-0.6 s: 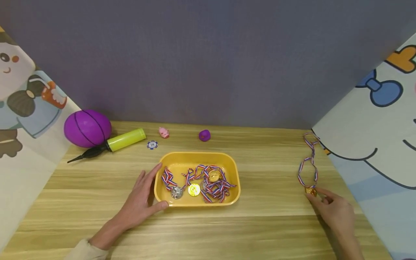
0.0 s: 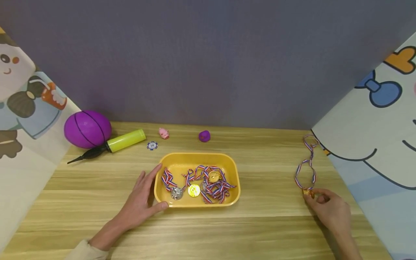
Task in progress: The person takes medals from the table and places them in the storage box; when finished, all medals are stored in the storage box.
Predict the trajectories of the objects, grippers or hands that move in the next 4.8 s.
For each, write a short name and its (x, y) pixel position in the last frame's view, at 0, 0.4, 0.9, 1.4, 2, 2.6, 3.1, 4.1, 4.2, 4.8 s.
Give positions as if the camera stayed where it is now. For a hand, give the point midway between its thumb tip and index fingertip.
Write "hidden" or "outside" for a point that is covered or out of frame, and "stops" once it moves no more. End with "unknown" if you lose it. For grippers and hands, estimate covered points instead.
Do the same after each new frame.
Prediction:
gold medal with striped ribbon: (308, 193) (314, 186) (313, 174) (300, 167) (275, 168) (268, 164) (260, 157) (257, 135) (257, 132) (246, 125)
right hand: (313, 196) (319, 190) (321, 176) (304, 167) (277, 168) (271, 165) (264, 159) (262, 135) (262, 132) (248, 125)

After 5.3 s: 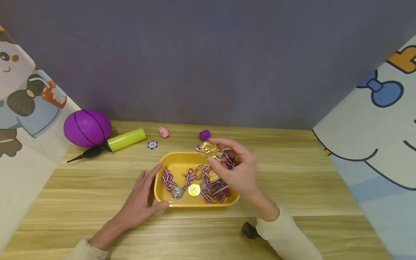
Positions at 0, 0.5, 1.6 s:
gold medal with striped ribbon: (209, 150) (200, 162) (196, 178)
right hand: (211, 152) (201, 164) (195, 179)

